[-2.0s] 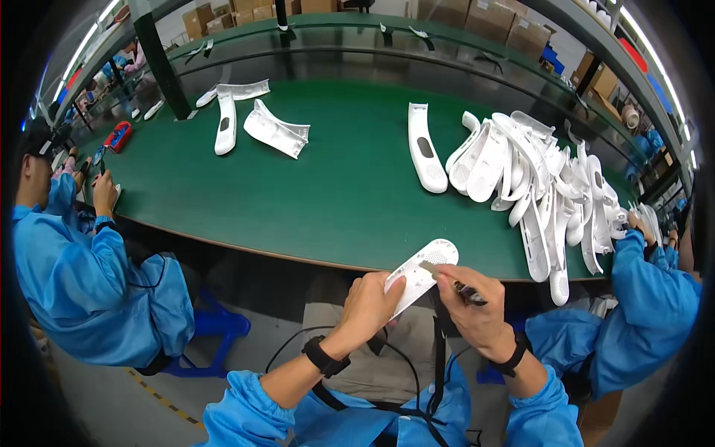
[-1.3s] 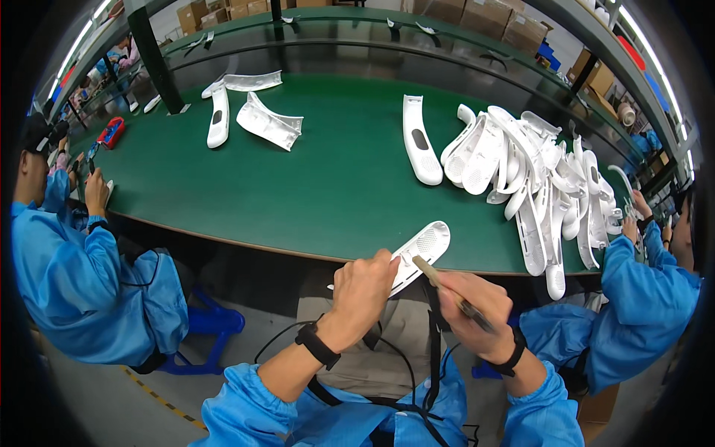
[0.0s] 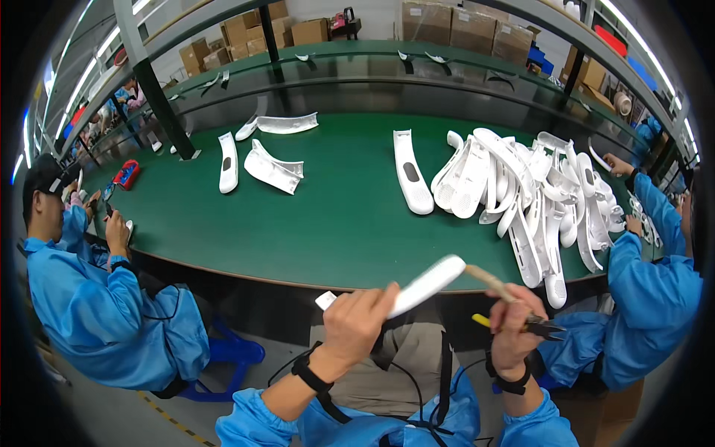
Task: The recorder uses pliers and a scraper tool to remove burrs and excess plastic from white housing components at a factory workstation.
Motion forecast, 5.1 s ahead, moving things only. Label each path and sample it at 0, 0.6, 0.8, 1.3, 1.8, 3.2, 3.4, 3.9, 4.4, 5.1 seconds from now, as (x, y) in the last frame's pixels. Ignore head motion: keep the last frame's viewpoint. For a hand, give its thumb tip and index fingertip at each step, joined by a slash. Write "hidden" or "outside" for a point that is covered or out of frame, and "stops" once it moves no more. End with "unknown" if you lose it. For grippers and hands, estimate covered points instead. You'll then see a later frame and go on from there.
yellow-handled pliers with scraper end: (516, 313) (512, 278) (503, 268) (489, 283) (489, 281) (483, 300) (474, 313) (434, 318) (426, 335) (424, 326)
curved white plastic housing: (400, 299) (409, 266) (409, 218) (399, 115) stops
curved white plastic housing: (249, 125) (249, 125) (249, 125) (249, 125) (292, 122) (390, 300) (395, 298) stops
left hand: (387, 299)/(384, 289) (380, 292)/(391, 275) (363, 261)/(376, 243) (356, 84)/(350, 65) (290, 125)/(279, 121) (384, 305)/(387, 314) (387, 306)/(392, 312) (395, 303)/(402, 307) stops
right hand: (511, 302)/(502, 286) (514, 264)/(502, 256) (509, 256)/(495, 253) (480, 275)/(473, 266) (483, 273)/(475, 268) (476, 294)/(470, 281) (468, 308)/(463, 294) (420, 315)/(421, 299) (418, 330)/(415, 315) (412, 322)/(410, 308)

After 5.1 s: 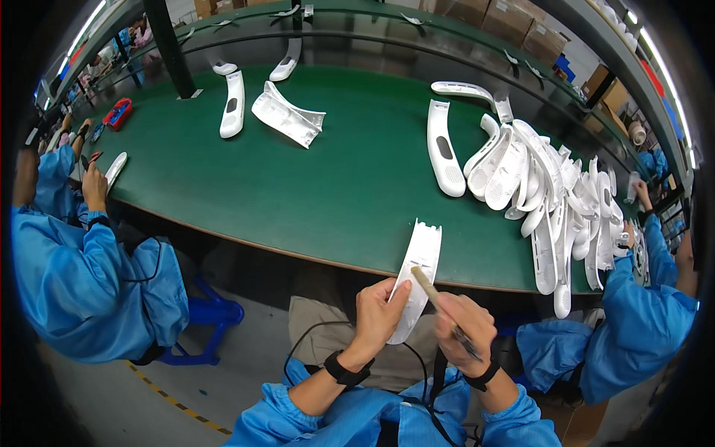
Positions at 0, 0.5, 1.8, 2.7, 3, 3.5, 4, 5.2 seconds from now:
yellow-handled pliers with scraper end: (449, 320) (448, 313) (481, 318) (443, 322) (450, 318) (464, 317) stops
curved white plastic housing: (417, 279) (416, 279) (417, 273) (425, 274) (425, 274) (423, 272) (397, 290) (416, 286)
left hand: (407, 282)/(412, 287) (408, 281)/(412, 287) (408, 280)/(407, 284) (411, 286)/(404, 287) (413, 281)/(402, 289) (406, 281)/(399, 286) (371, 290)/(387, 289) (408, 281)/(405, 287)
right hand: (435, 313)/(438, 299) (434, 307)/(439, 293) (467, 310)/(472, 294) (432, 313)/(433, 301) (439, 315)/(440, 303) (454, 310)/(455, 300) (453, 309)/(435, 320) (445, 315)/(454, 299)

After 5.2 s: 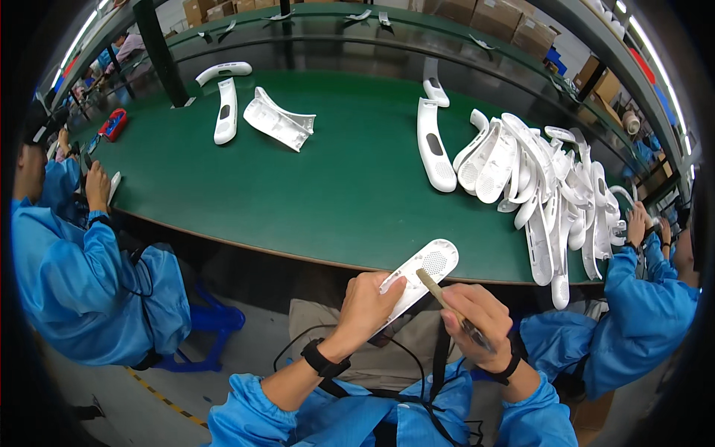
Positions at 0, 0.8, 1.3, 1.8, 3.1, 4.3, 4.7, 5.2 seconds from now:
yellow-handled pliers with scraper end: (456, 313) (456, 309) (464, 308) (464, 308) (474, 314) (494, 258) (489, 256) (490, 248)
curved white plastic housing: (410, 283) (410, 285) (411, 281) (410, 279) (410, 274) (487, 66) stops
curved white plastic housing: (222, 69) (222, 69) (222, 69) (222, 69) (222, 69) (338, 68) (392, 59) (408, 97)
left hand: (402, 278)/(401, 285) (403, 276)/(399, 282) (404, 277)/(399, 282) (407, 272)/(390, 280) (405, 269)/(388, 276) (322, 71)/(328, 63) (362, 54)/(364, 52) (369, 88)/(369, 86)
right hand: (439, 311)/(447, 294) (437, 301)/(438, 287) (446, 302)/(451, 286) (447, 302)/(449, 288) (456, 302)/(458, 291) (496, 250)/(488, 244) (490, 247)/(482, 243) (495, 240)/(486, 237)

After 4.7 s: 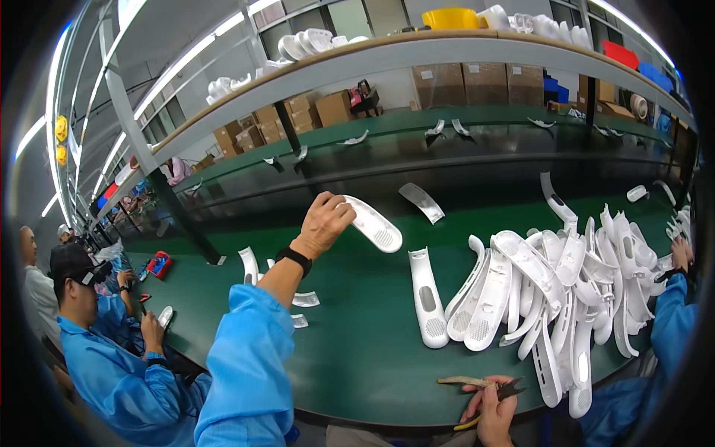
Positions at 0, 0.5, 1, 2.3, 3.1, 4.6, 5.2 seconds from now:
yellow-handled pliers with scraper end: (489, 391) (491, 383) (489, 386) (450, 434) outside outside outside
curved white plastic housing: (368, 222) (364, 291) (355, 214) (347, 296) stops
curved white plastic housing: (428, 298) (428, 298) (428, 298) (407, 422) (415, 419) stops
left hand: (345, 217)/(346, 216) (343, 270)/(341, 271) (390, 239)/(376, 218) (399, 428)/(409, 428) (408, 422)/(415, 426) (404, 420)/(414, 421) (405, 422)/(403, 426)
right hand: (489, 383)/(483, 379) (494, 376)/(489, 372) (492, 381)/(488, 375) (433, 435)/(435, 422) outside outside outside

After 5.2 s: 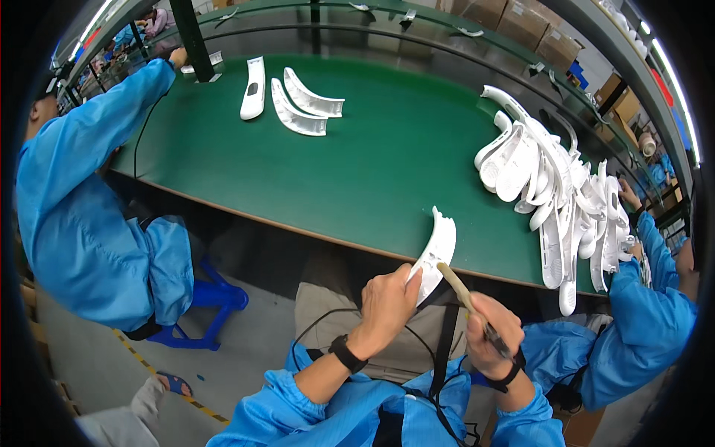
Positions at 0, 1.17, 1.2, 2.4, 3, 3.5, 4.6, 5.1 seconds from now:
yellow-handled pliers with scraper end: (478, 316) (462, 313) (463, 317) (470, 315) (481, 323) (489, 326) (493, 371) (487, 364)
curved white plastic housing: (432, 261) (451, 257) (451, 261) (462, 258) (460, 258) (461, 257) (471, 256) (476, 260)
left hand: (420, 270)/(411, 278) (424, 277)/(415, 280) (426, 277)/(415, 280) (443, 272)/(427, 281) (441, 273)/(425, 283) (440, 272)/(423, 280) (445, 264)/(444, 271) (453, 263)/(439, 279)
right hand: (462, 312)/(472, 295) (456, 315)/(463, 300) (457, 314)/(463, 299) (465, 316)/(471, 303) (470, 317)/(481, 304) (475, 321)/(484, 307) (487, 380)/(498, 358) (480, 362)/(484, 349)

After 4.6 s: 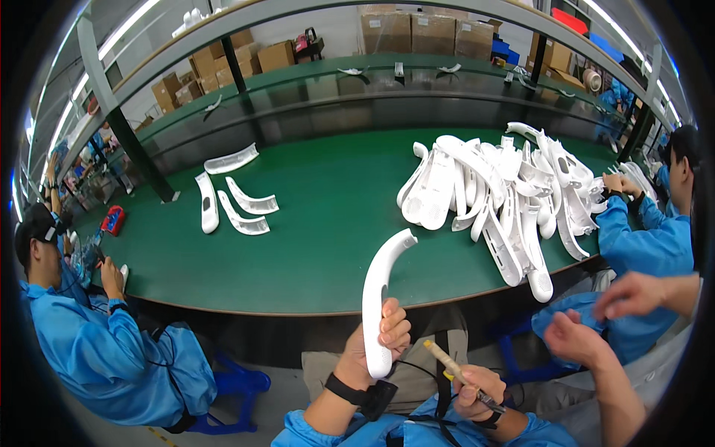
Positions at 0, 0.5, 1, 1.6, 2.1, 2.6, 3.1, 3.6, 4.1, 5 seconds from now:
yellow-handled pliers with scraper end: (466, 382) (467, 376) hidden hidden hidden hidden hidden hidden hidden (489, 351)
curved white plastic housing: (378, 299) (379, 303) (395, 298) (448, 293) (448, 293) (448, 293) (448, 293) (454, 297) (482, 280) (482, 280)
left hand: (381, 308)/(384, 312) (387, 305)/(379, 321) (384, 309)/(402, 323) (351, 296)/(374, 296) (336, 287)/(355, 292) (340, 292)/(353, 295) (410, 307)/(438, 284) (437, 306)/(452, 298) (441, 310)/(460, 308) (336, 302)/(333, 284)
right hand: (462, 392)/(467, 369) (458, 376)/(460, 363) (450, 349)/(429, 354) (460, 315)/(445, 315) (470, 311)/(446, 310) (476, 315)/(451, 308) (476, 317)/(460, 304) (484, 319)/(468, 315) (500, 317)/(491, 319) (510, 313)/(500, 322)

